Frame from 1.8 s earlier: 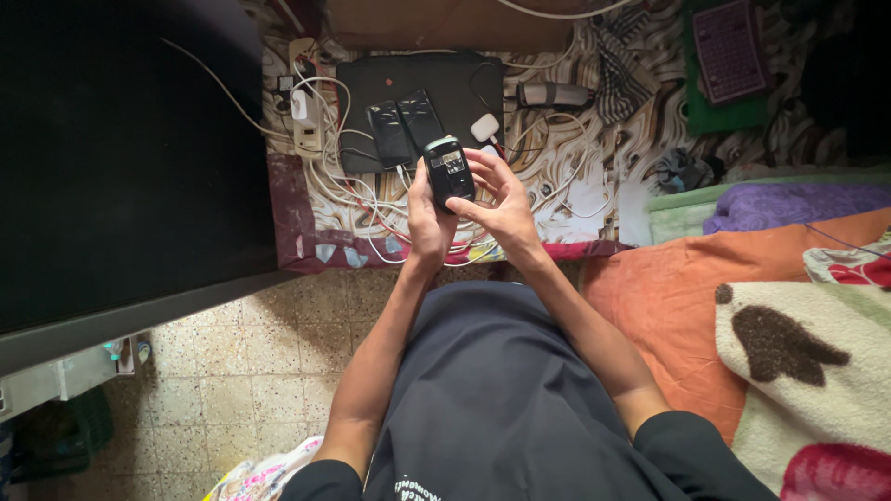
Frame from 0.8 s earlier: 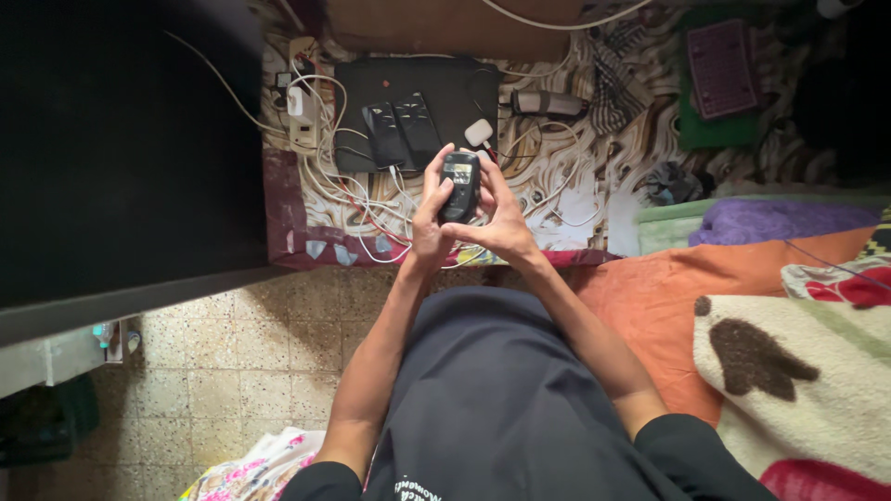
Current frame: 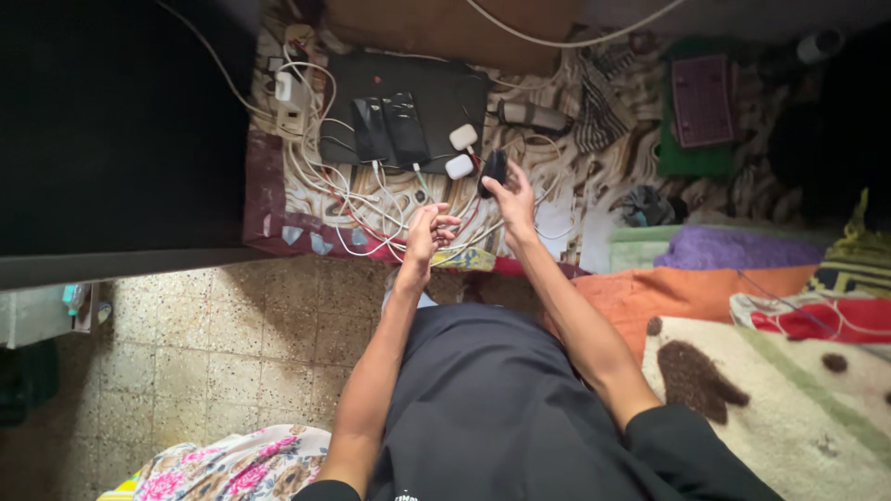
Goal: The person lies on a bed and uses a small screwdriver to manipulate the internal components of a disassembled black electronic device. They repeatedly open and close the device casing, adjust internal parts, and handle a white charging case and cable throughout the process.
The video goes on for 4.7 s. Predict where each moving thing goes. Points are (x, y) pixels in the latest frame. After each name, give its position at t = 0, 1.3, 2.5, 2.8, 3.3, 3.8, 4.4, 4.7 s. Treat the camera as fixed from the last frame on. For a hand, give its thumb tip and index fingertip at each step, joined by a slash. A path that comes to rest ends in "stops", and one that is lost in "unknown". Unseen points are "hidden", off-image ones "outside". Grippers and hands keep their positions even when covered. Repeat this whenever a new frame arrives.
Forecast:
black computer mouse: (493, 173) (466, 134) stops
white earbud charging case: (459, 166) (499, 196) (470, 183) (463, 189) (446, 186) stops
white charging cable: hidden hidden (480, 201) (474, 206) (468, 202) (463, 203) stops
left hand: (431, 208)/(444, 207) (455, 184)/(469, 187) (461, 191)/(461, 173) (456, 195)/(452, 175) (437, 195)/(434, 181) stops
right hand: (486, 182)/(502, 162) (510, 201)/(526, 193) (474, 203)/(468, 207) (475, 204)/(468, 211) (471, 211)/(461, 198) (468, 210)/(464, 205) (463, 211)/(457, 211) (465, 211)/(460, 212)

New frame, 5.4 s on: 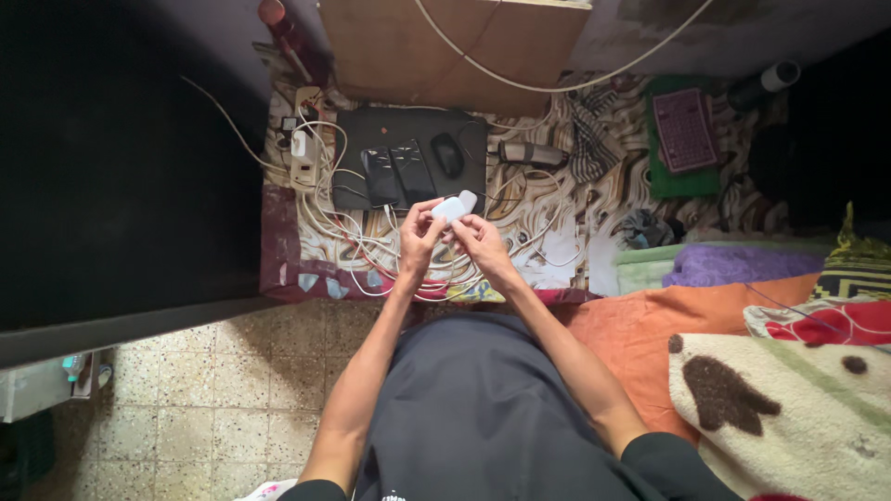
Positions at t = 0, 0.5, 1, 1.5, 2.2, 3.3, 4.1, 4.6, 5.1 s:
white earbud charging case: (448, 210) (500, 204) (514, 197) (496, 187) (482, 180) stops
white earbud charging case: (468, 200) (468, 200) (483, 212) (467, 202) (455, 196) (450, 208) (450, 205) (451, 212) (448, 215)
white charging cable: (457, 224) (499, 219) (504, 219) (488, 219) hidden hidden hidden hidden hidden
left hand: (442, 218)/(441, 202) (460, 231)/(456, 221) (480, 227)/(463, 212) (470, 216)/(454, 217) (452, 202)/(451, 209) (446, 210)/(452, 204) (427, 206)/(451, 196) (433, 212)/(456, 204) (432, 208)/(457, 207)
right hand: (457, 225)/(449, 227) (498, 216)/(494, 223) (505, 215)/(503, 221) (486, 212)/(482, 217) (481, 211)/(475, 210) (459, 226)/(451, 228) (458, 223)/(451, 224) stops

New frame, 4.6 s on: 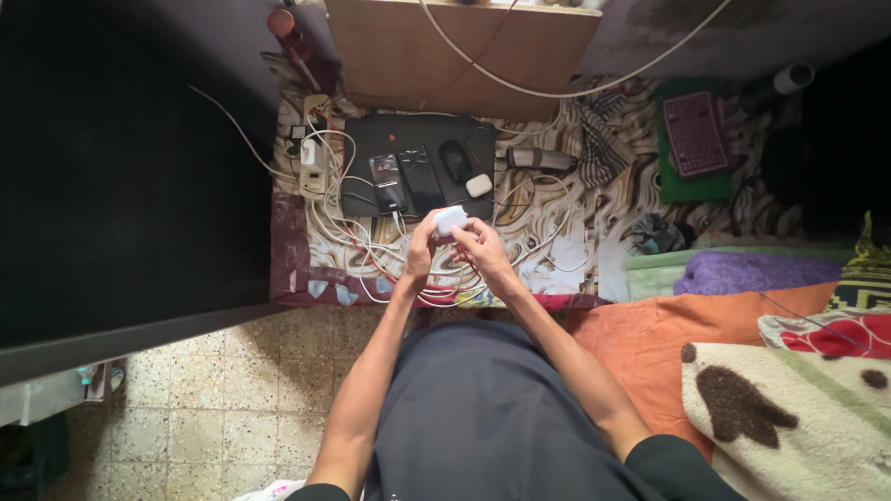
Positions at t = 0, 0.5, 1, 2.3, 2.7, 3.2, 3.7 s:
white earbud charging case: (450, 220) (448, 223) (453, 225) (465, 224) (467, 227) (466, 226) (473, 215)
left hand: (432, 219)/(456, 211) (430, 215)/(457, 214) (437, 219)/(458, 218) (465, 238)/(457, 218) (467, 240)/(462, 220) (466, 238)/(461, 218) (451, 231)/(450, 223)
right hand: (457, 230)/(453, 229) (454, 232)/(448, 226) (457, 232)/(450, 229) (474, 235)/(470, 238) (474, 237)/(473, 238) (473, 236)/(479, 233) (481, 231)/(488, 225)

